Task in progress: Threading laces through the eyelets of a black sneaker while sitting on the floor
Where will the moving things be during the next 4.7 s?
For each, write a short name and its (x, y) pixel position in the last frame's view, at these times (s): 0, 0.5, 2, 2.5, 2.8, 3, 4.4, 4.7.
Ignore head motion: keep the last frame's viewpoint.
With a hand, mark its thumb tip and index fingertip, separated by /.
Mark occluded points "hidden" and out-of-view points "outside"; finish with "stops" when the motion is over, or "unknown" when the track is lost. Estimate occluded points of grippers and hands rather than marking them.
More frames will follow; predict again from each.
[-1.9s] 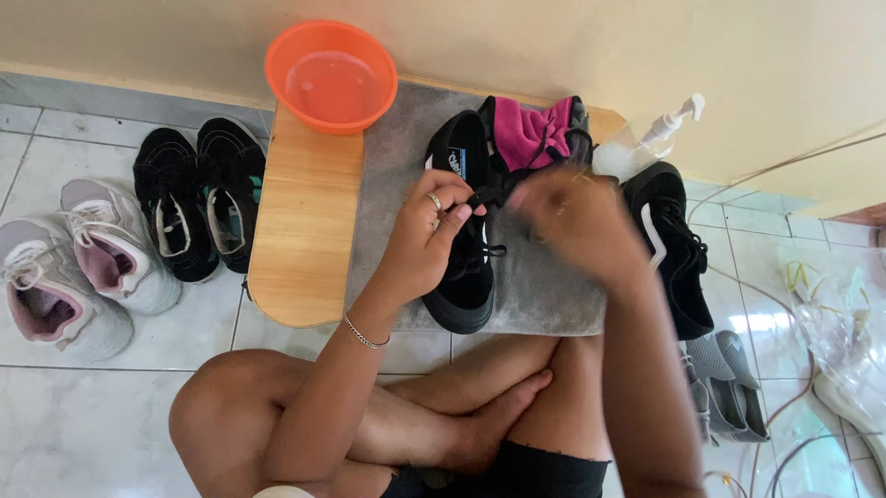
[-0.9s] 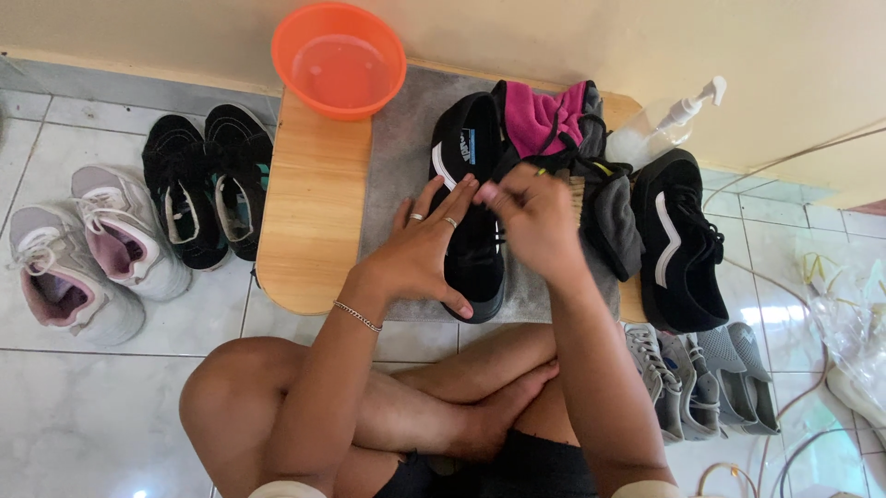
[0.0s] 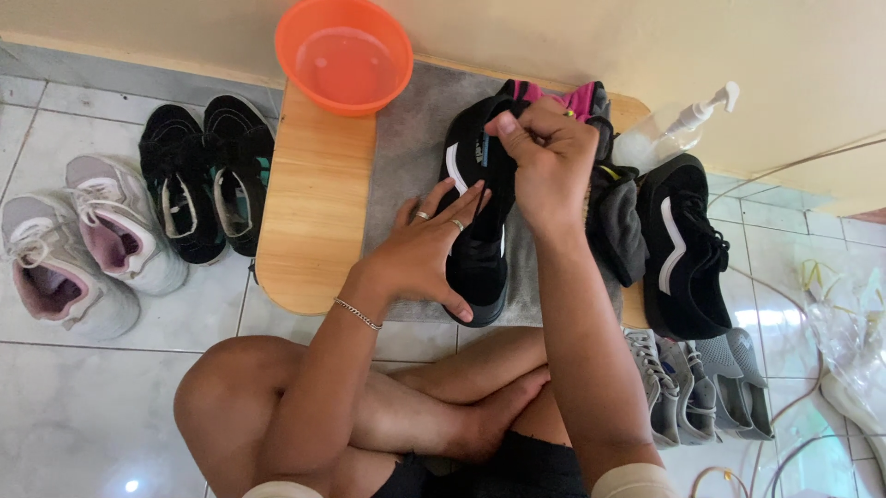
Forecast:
black shoelace: (501, 173) (509, 181) (510, 195) (491, 211) (490, 220) (490, 216) (491, 226) (487, 224)
left hand: (480, 331)/(482, 193) (478, 204)/(504, 177) (479, 193)/(480, 185) (462, 194)/(456, 177) (395, 150)/(396, 146) (314, 125)/(373, 122) (219, 122)/(256, 105) (269, 164)/(267, 114)
right hand: (496, 114)/(487, 128) (515, 140)/(516, 154) (517, 205)/(543, 180) (541, 190)/(562, 173) (590, 179)/(616, 168) (609, 159)/(634, 162) (636, 198)/(656, 196) (616, 188)/(641, 156)

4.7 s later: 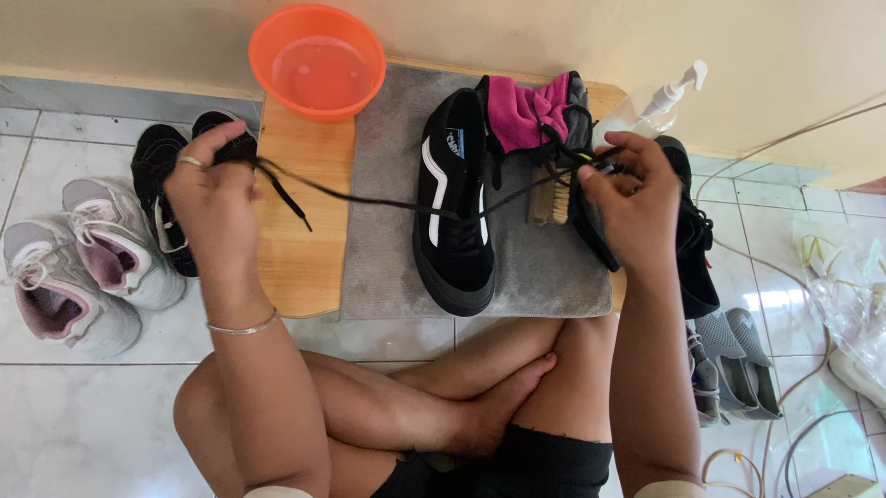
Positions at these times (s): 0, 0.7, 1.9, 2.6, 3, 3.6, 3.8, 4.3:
left hand: (242, 174)/(236, 125) (448, 204)/(466, 175) (435, 194)/(432, 176) unknown
right hand: (585, 174)/(607, 141) (472, 191)/(460, 173) (461, 161)/(468, 155) unknown

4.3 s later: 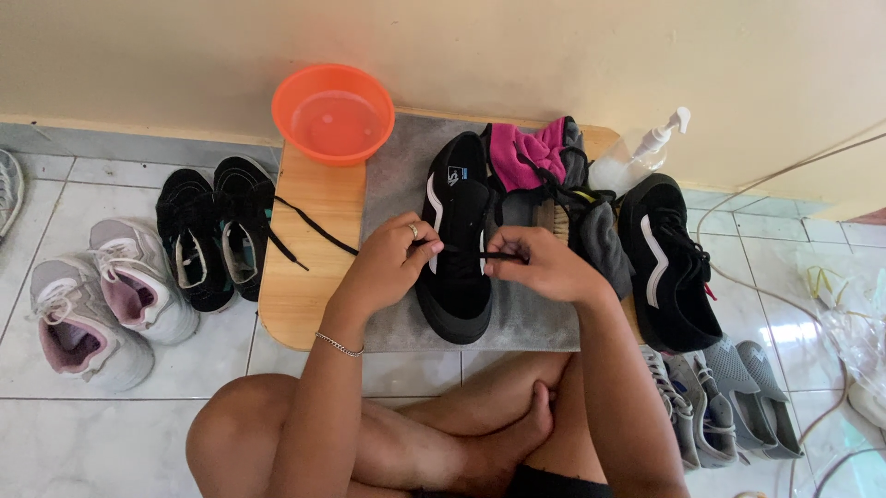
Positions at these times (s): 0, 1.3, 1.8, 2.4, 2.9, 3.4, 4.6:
left hand: (439, 243)/(434, 251) (423, 240)/(415, 242) (412, 252)/(403, 254) (411, 249)/(405, 251) (399, 243)/(393, 250) (384, 253)/(378, 259) (403, 242)/(403, 235)
right hand: (488, 264)/(491, 263) (558, 238)/(564, 234) (574, 235)/(582, 231) (562, 215)/(572, 208) (557, 208)/(566, 206) (592, 220)/(597, 226) (586, 217)/(594, 221)

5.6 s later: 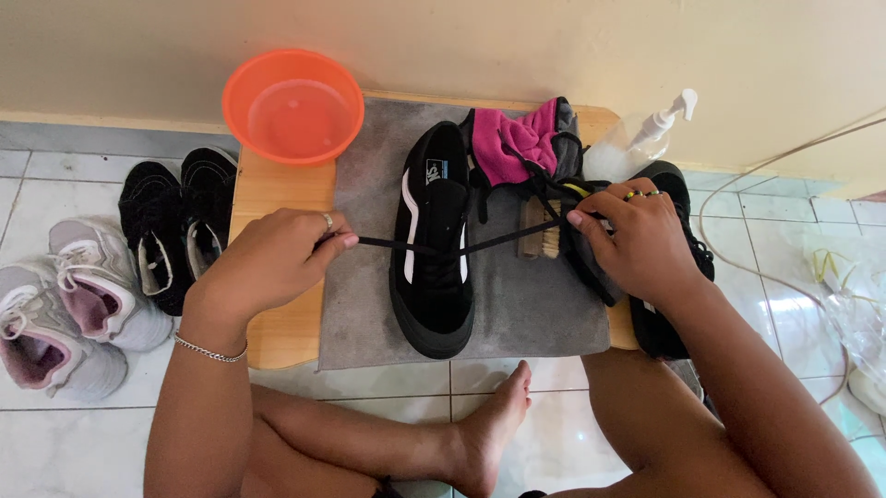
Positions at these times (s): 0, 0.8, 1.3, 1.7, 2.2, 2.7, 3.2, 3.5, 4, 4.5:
left hand: (349, 238)/(339, 252) (299, 259)/(301, 267) (243, 256)/(245, 268) (195, 249)/(211, 235) (160, 207)/(176, 198) (126, 190)/(140, 184) (140, 209)/(137, 193) (181, 199)/(190, 172) (339, 235)/(344, 225) (386, 255)/(389, 257)
right hand: (572, 207)/(580, 212) (593, 219)/(611, 219) (656, 217)/(673, 213) (670, 172)/(668, 205) (680, 213)/(656, 189) (635, 213)/(634, 213) (641, 234)/(610, 196) (592, 207)/(601, 203) (583, 214)/(585, 209) (561, 232)/(562, 224)

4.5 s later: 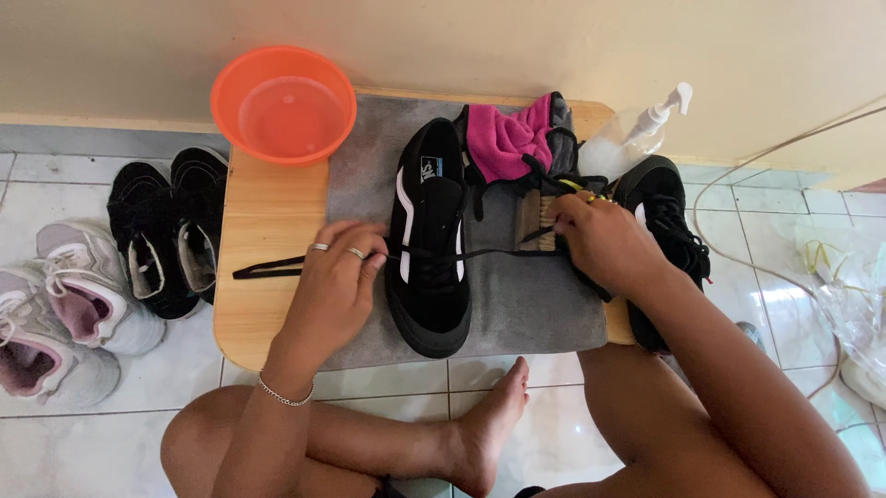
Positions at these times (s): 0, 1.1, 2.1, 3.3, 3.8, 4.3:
black shoelace: (433, 257) (439, 278) (436, 275) (445, 274) (438, 276) (437, 274)
left hand: (381, 255)/(385, 257) (410, 297)/(419, 299) (397, 255)/(395, 260) (444, 282)/(446, 284) (413, 262)/(418, 263) (394, 256)/(393, 260)
right hand: (557, 229)/(558, 220) (471, 268)/(469, 280) (472, 248)/(480, 245) (464, 245)/(463, 249) (460, 251)/(460, 233) (457, 252)/(453, 237)

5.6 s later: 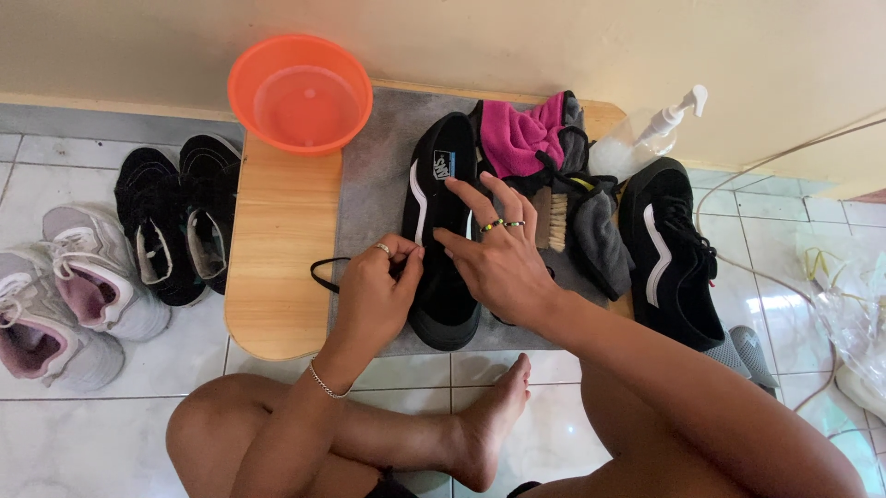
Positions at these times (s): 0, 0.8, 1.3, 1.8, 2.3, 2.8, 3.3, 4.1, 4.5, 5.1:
black shoelace: (443, 266) (445, 260) (448, 258) (452, 259) (451, 258) (449, 256) (449, 253) (444, 239) (480, 208) (528, 156)
left hand: (420, 249)/(416, 257) (424, 249)/(427, 226) (449, 260)/(444, 220) (441, 255)/(446, 236) (432, 242)/(435, 243) (431, 240)/(432, 242) (431, 236)/(433, 241) (468, 276)/(443, 232) (472, 287)/(444, 223) (476, 242)/(451, 172)
right hand: (450, 246)/(437, 237) (444, 245)/(446, 240) (453, 243)/(460, 239) (458, 244)/(467, 241) (452, 250)/(457, 227) (450, 239)/(452, 238) (441, 230)/(443, 232) (448, 220)/(445, 228) (532, 103)/(531, 130) outside

